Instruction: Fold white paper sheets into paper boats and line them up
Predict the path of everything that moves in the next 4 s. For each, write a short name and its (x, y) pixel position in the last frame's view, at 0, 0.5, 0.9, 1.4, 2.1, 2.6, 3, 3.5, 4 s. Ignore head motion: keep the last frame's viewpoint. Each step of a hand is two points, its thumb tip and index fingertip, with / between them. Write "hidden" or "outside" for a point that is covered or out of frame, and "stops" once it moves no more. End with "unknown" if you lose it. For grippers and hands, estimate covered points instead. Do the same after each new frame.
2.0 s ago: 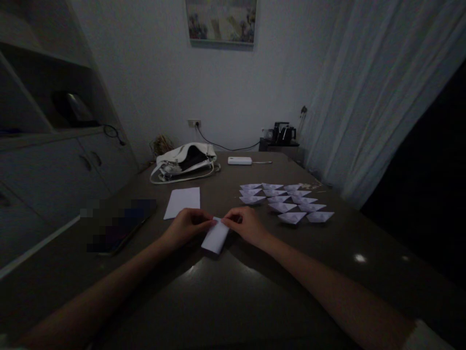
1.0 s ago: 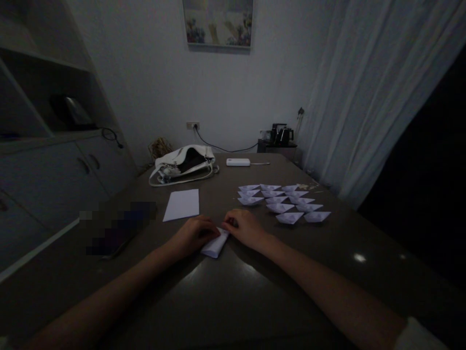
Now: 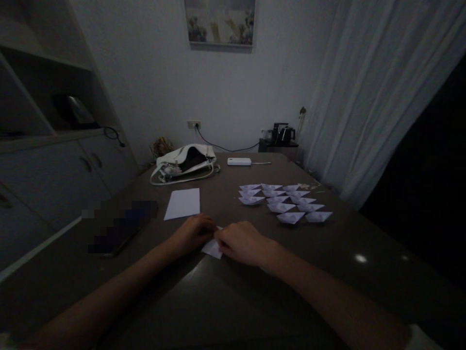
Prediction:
right hand: (222, 246)/(222, 245) (228, 231)/(229, 232) (229, 234)/(231, 235) (223, 247)/(226, 247) (216, 268)/(219, 265) (226, 243)/(227, 242) (218, 260)/(220, 258) (229, 239)/(228, 236) (232, 230)/(231, 229)

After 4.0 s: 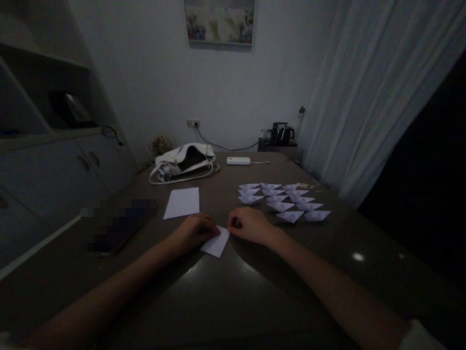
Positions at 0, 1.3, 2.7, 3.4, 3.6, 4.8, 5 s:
folded white paper sheet: (216, 242) (217, 241) (212, 246) (209, 265) (209, 266) (217, 243) (219, 236)
left hand: (216, 233)/(220, 236) (216, 233)/(220, 235) (212, 224)/(215, 227) (215, 225)/(213, 236) (197, 252)/(216, 242) (214, 238)/(211, 238) (213, 232)/(214, 228)
right hand: (231, 229)/(231, 228) (234, 227)/(229, 229) (221, 259)/(215, 233) (221, 247)/(219, 236) (222, 246)/(220, 239) (217, 235)/(217, 231) (226, 221)/(229, 220)

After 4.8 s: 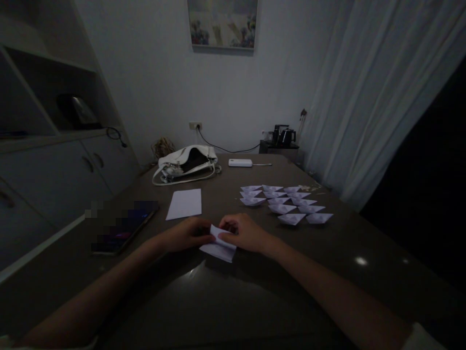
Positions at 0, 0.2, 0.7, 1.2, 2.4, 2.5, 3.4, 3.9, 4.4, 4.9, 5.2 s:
left hand: (216, 240)/(213, 239) (215, 234)/(217, 230) (216, 235)/(213, 229) (215, 240)/(211, 233) (215, 248)/(222, 244) (216, 247)/(221, 244) (215, 248)/(223, 244) (216, 249)/(223, 245) (217, 234)/(220, 236) (217, 234)/(217, 232) (212, 235)/(213, 234)
right hand: (219, 237)/(220, 232) (228, 223)/(231, 222) (232, 237)/(224, 220) (229, 237)/(219, 234) (229, 239)/(225, 234) (229, 239)/(226, 233) (229, 239)/(223, 235) (222, 243)/(224, 235) (219, 245)/(220, 233) stops

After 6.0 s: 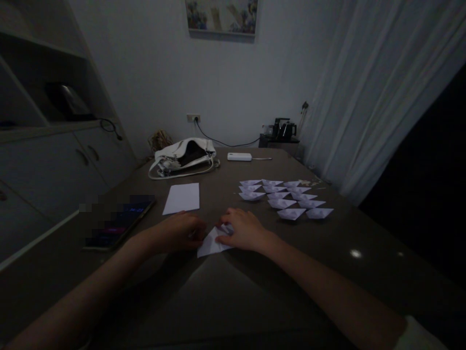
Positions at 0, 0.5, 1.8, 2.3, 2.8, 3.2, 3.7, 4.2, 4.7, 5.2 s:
left hand: (197, 241)/(197, 243) (207, 230)/(210, 230) (211, 239)/(217, 237) (212, 239)/(216, 234) (211, 240)/(219, 240) (211, 240)/(220, 242) (209, 238)/(221, 245) (211, 239)/(213, 230) stops
right hand: (218, 241)/(218, 227) (218, 241)/(219, 226) (227, 233)/(223, 234) (227, 239)/(223, 241) (227, 238)/(222, 240) (227, 239)/(224, 241) (228, 238)/(223, 240) (228, 238)/(224, 240) (228, 238)/(222, 238) (223, 231)/(220, 232)

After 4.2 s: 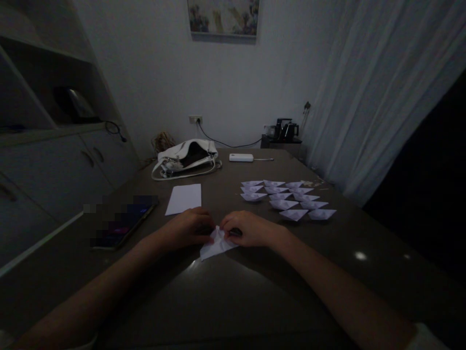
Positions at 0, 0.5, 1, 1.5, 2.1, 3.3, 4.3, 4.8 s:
left hand: (213, 240)/(215, 231) (213, 238)/(219, 232) (211, 240)/(217, 234) (210, 238)/(218, 236) (214, 236)/(224, 243) (215, 238)/(219, 244) stops
right hand: (230, 239)/(226, 241) (230, 238)/(224, 238) (225, 232)/(222, 232) (221, 233)/(220, 229) (224, 234)/(223, 229) (234, 237)/(234, 233) (229, 240)/(227, 242) (230, 240)/(230, 243)

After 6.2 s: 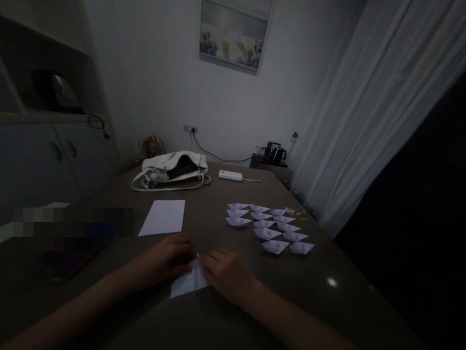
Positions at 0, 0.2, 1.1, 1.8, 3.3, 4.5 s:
folded white paper sheet: (193, 278) (196, 276) (192, 278) (192, 280) (201, 277) (203, 280)
left hand: (190, 266)/(196, 260) (190, 265)/(197, 258) (191, 265)/(198, 258) (192, 265)/(199, 274) (201, 269)/(193, 274) (201, 289)/(198, 274)
right hand: (204, 268)/(203, 265) (207, 259)/(207, 259) (207, 278)/(206, 276) (206, 277)/(202, 276) (209, 266)/(210, 261) unknown

